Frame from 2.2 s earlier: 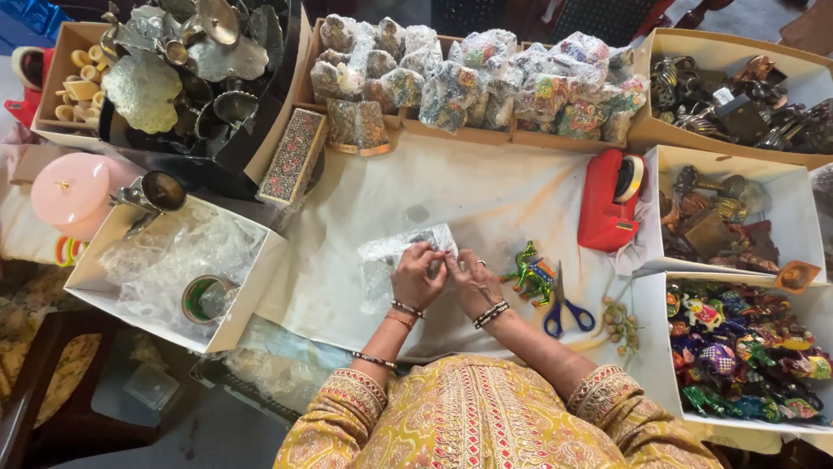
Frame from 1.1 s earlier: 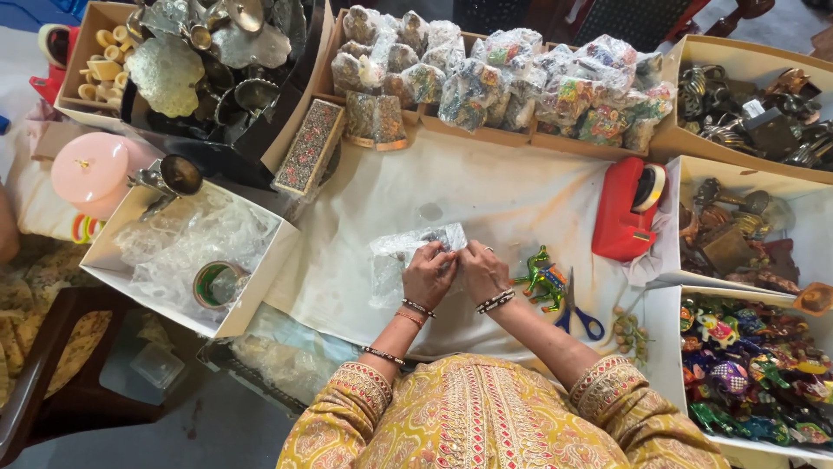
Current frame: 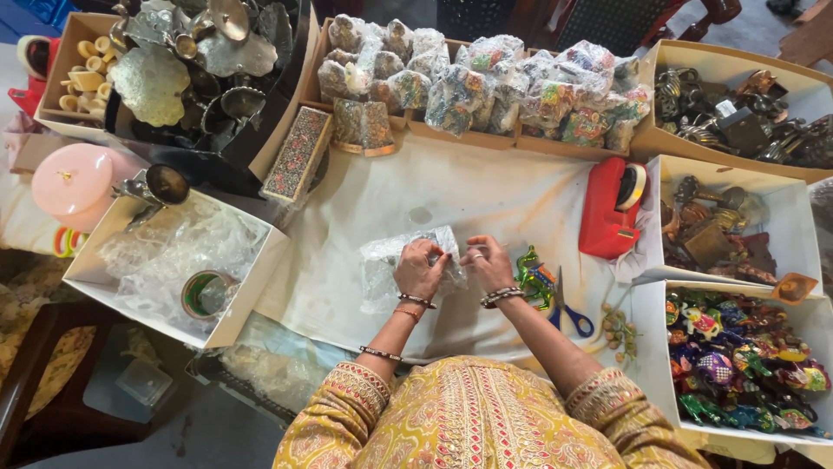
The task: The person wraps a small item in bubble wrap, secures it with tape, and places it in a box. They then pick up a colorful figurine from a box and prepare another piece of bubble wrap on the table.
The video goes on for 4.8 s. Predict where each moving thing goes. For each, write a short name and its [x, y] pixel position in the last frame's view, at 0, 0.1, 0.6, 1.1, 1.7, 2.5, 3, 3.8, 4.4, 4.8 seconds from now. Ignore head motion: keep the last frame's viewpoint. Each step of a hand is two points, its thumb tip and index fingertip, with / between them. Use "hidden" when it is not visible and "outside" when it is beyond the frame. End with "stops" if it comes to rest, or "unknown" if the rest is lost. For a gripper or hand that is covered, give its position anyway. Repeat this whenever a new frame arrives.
strip of clear tape: hidden hidden hidden hidden [626, 248] [520, 245] [451, 251] [457, 260] [458, 266] hidden
right hand: [471, 249]/[469, 242] [493, 248]/[490, 243] [645, 233]/[650, 235] [628, 223]/[634, 228] [628, 246]/[626, 253] [527, 260]/[524, 248] [452, 250]/[462, 261] [458, 258]/[463, 262] [462, 259]/[461, 264] [478, 264]/[480, 269]

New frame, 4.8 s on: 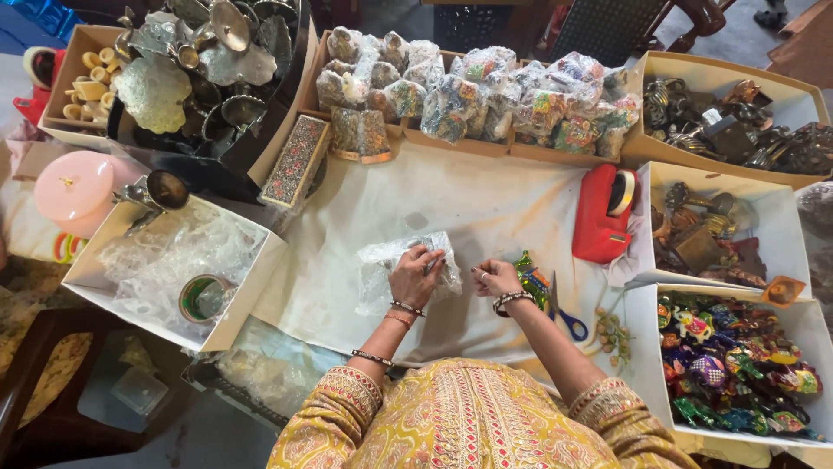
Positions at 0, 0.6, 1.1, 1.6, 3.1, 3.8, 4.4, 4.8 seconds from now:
small item in bubble wrap: [406, 264] [405, 265] [411, 261] [429, 270] [444, 279] stops
left hand: [442, 261]/[441, 253] [436, 263]/[438, 251] [420, 258]/[411, 235] [420, 286]/[404, 259] [437, 260]/[433, 253] stops
right hand: [474, 268]/[476, 272] [455, 272]/[445, 260] [459, 274]/[442, 261] [466, 259]/[441, 247] [601, 244]/[601, 235] [620, 227]/[624, 231] [613, 250]/[612, 258] [611, 263]/[608, 262]

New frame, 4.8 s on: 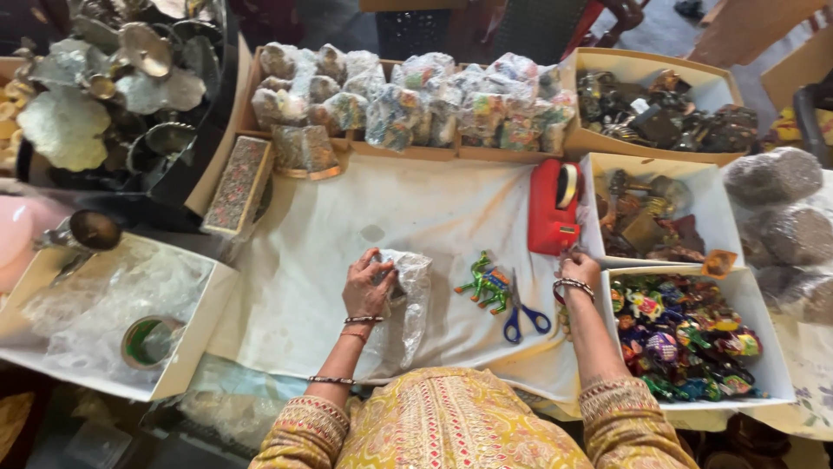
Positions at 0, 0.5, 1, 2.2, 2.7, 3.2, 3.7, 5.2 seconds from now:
strip of clear tape: [569, 250] [403, 265] [405, 265] [410, 273] hidden hidden hidden hidden
left hand: [395, 273]/[390, 265] [397, 270]/[393, 261] [397, 275]/[395, 262] [397, 278]/[397, 264] [395, 276]/[394, 262] [382, 290]/[374, 274] [381, 334]/[345, 299] [411, 324]/[391, 298]
right hand: [565, 256]/[562, 255] [409, 265]/[412, 271] [401, 264]/[412, 273] [410, 272]/[423, 287] [428, 286]/[436, 288] [442, 301]/[445, 297] [442, 319]/[421, 303] [408, 291]/[407, 293]

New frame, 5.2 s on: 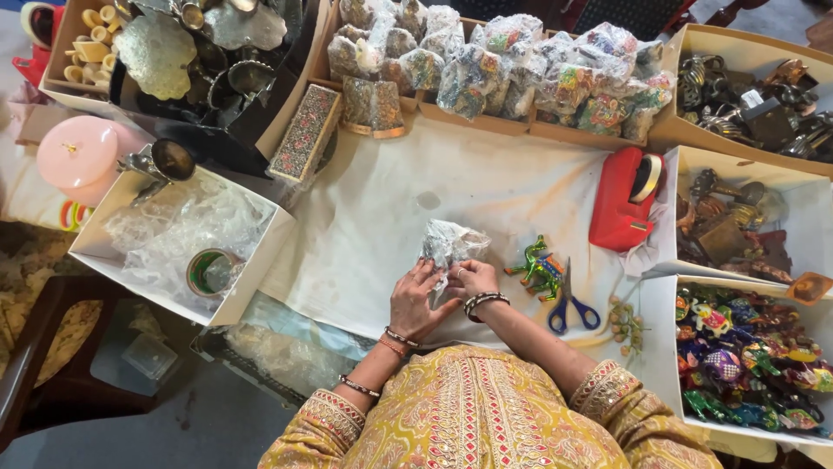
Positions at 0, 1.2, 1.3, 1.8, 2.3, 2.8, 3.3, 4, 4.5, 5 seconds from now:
left hand: [457, 299]/[440, 270] [406, 308]/[428, 281] [413, 299]/[434, 289] [441, 284]/[438, 279] [445, 284]/[427, 272] [437, 276]/[420, 255] [431, 272]/[426, 256] [432, 275]/[424, 269] [431, 276]/[429, 272] [433, 270]/[431, 266]
right hand: [455, 266]/[453, 267] [444, 280]/[435, 266] [447, 279]/[437, 266] [458, 283]/[440, 270] [452, 282]/[442, 273] [449, 271]/[447, 266] [444, 273]/[445, 268] [441, 286]/[439, 268] [447, 274]/[441, 257] [472, 252]/[476, 234]

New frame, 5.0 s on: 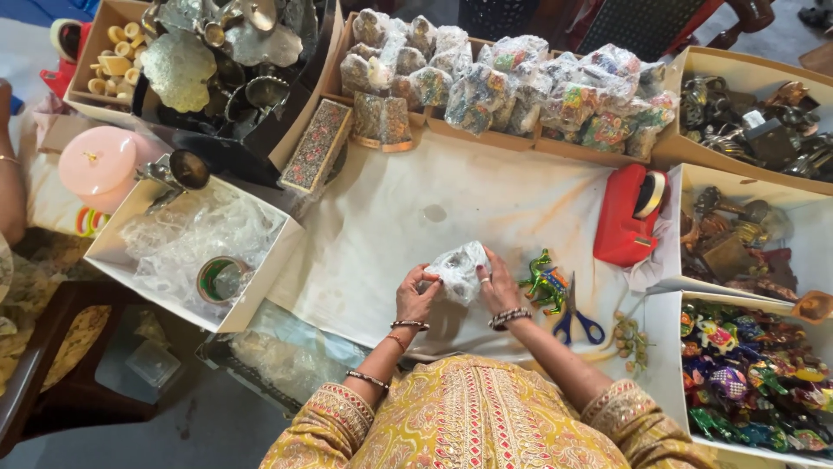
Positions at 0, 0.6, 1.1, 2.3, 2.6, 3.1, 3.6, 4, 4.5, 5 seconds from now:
left hand: [439, 281]/[436, 278] [441, 278]/[435, 272] [422, 280]/[409, 266] [441, 279]/[440, 274] stops
right hand: [478, 265]/[482, 246] [452, 287]/[442, 259] [452, 288]/[440, 269] [484, 261]/[487, 235] [483, 262]/[490, 239] [465, 274]/[489, 238] [477, 271]/[499, 235] [667, 237]/[669, 231] [646, 224]/[651, 232] [653, 225]/[652, 233]

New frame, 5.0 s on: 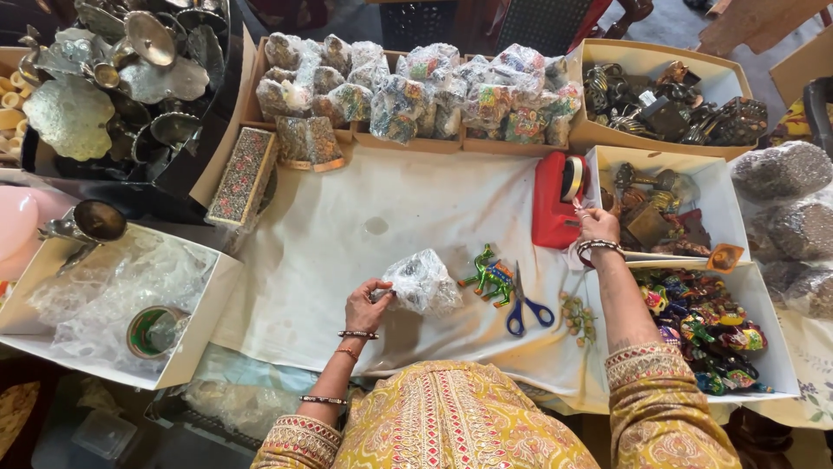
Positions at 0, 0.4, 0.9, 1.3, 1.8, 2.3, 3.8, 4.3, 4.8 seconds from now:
strip of clear tape: [577, 206] [575, 235] [577, 241] [458, 255] [395, 283] [393, 283] hidden hidden hidden
right hand: [578, 208]/[579, 215] [573, 235]/[573, 242] [575, 245]/[574, 245] [464, 258]/[459, 254] [396, 285]/[405, 280] [396, 286]/[408, 280] [419, 262]/[421, 255] [418, 288]/[410, 285] [422, 291]/[409, 287]

